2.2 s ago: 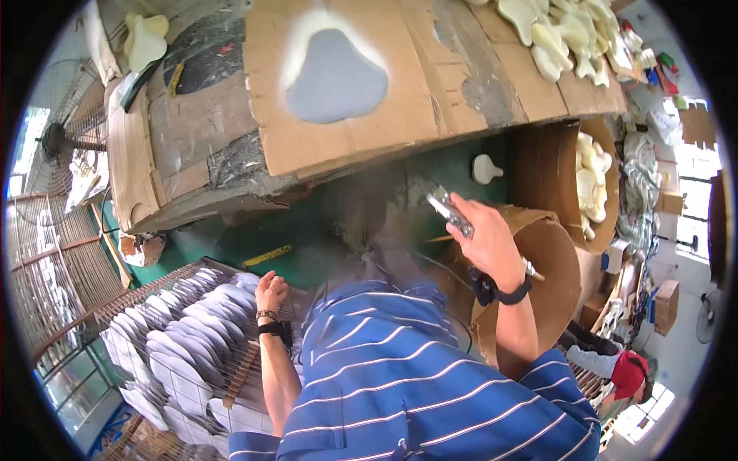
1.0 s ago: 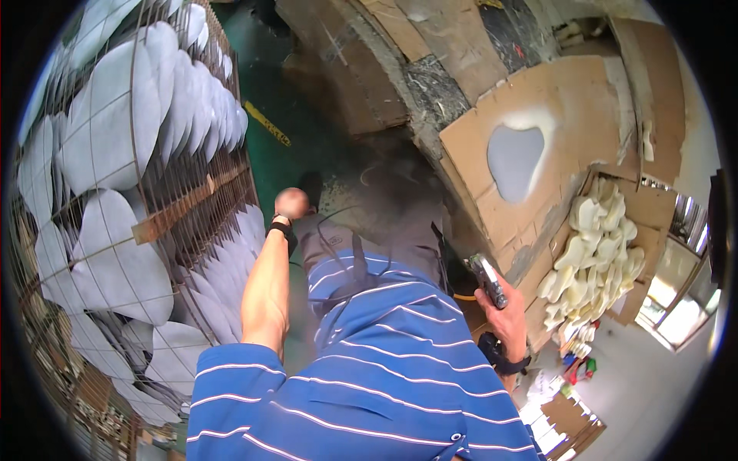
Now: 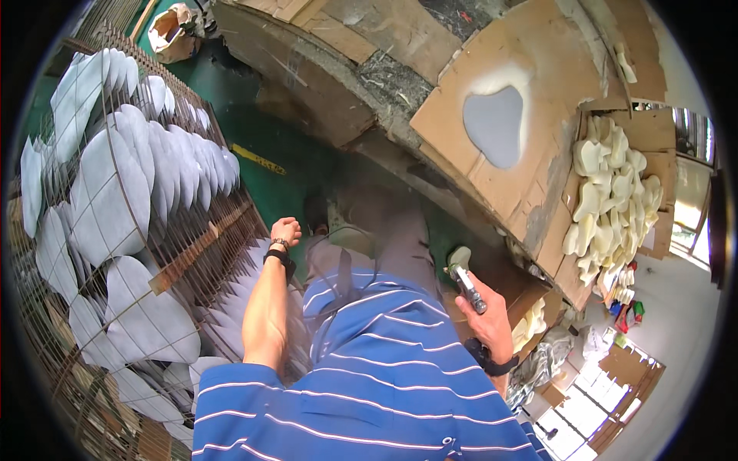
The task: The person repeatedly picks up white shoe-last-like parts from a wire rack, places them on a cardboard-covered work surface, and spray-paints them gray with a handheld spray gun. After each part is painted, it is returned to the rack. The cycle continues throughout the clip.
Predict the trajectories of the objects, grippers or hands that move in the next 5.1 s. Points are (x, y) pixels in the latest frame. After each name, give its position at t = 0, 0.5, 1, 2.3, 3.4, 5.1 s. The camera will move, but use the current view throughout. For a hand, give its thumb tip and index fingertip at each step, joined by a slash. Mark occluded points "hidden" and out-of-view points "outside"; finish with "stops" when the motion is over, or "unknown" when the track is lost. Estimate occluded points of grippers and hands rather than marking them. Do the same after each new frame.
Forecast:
metal spray gun: (468, 289) (474, 290) (539, 276) (566, 278) (580, 251) (579, 260)
left hand: (296, 223)/(295, 219) (291, 233)/(289, 229) (292, 207)/(296, 197) (311, 216)/(315, 212) (314, 204)/(319, 200) (330, 198)/(332, 193)
right hand: (460, 300)/(469, 273) (470, 301)/(478, 277) (533, 285)/(544, 265) (560, 288)/(572, 266) (572, 263)/(587, 239) (571, 272)/(589, 248)

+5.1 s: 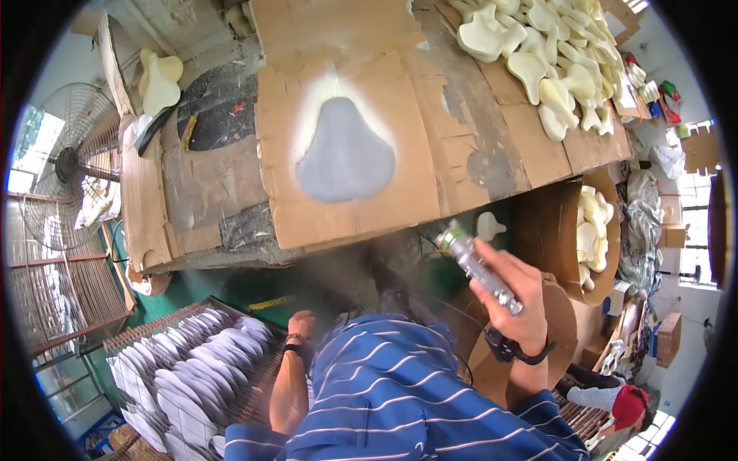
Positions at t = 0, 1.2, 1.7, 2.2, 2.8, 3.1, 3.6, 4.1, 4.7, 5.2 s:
metal spray gun: (477, 267) (482, 286) (464, 278) (441, 278) (339, 327) (321, 335) (309, 361) (310, 353) (383, 326) (466, 308)
gray saddle-shaped cover: (344, 156) (360, 142) (362, 134) (244, 102) hidden hidden outside outside hidden hidden
left hand: (309, 318)/(310, 311) (311, 189)/(302, 175) (325, 179)/(312, 166) (269, 175)/(272, 167) (194, 453)/(171, 436) outside outside (182, 456)/(188, 455) (258, 352)/(248, 330) (296, 341)/(296, 338)
right hand: (480, 287)/(479, 242) (480, 301)/(486, 265) (462, 295)/(465, 258) (441, 292)/(437, 258) (353, 331)/(322, 321) (338, 335)/(301, 333) (320, 363)/(295, 354) (318, 359)/(300, 346) (389, 341)/(381, 308) (463, 324)/(467, 285)

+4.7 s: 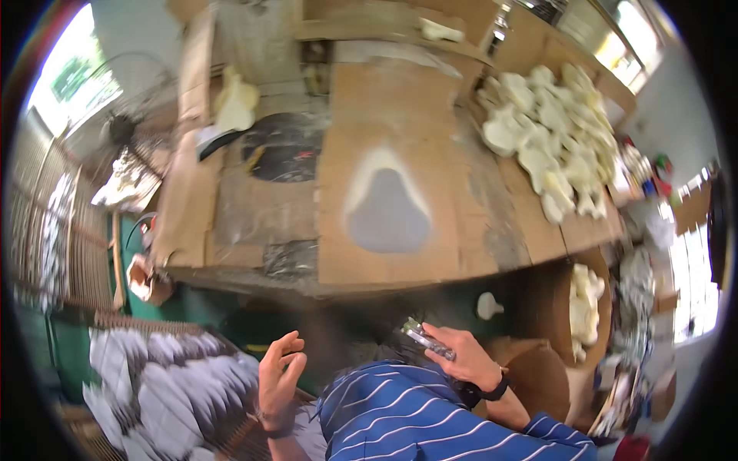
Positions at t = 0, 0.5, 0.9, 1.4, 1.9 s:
metal spray gun: (428, 340) (500, 314) (501, 284) (496, 311) (498, 283)
left hand: (301, 358)/(295, 336) (302, 380)/(302, 377) (311, 367)/(312, 362) (312, 361)/(310, 358) (313, 368)/(310, 364)
right hand: (431, 354)/(428, 324) (497, 328)/(501, 296) (497, 298)/(502, 266) (495, 326)/(494, 295) (493, 294)/(499, 263)

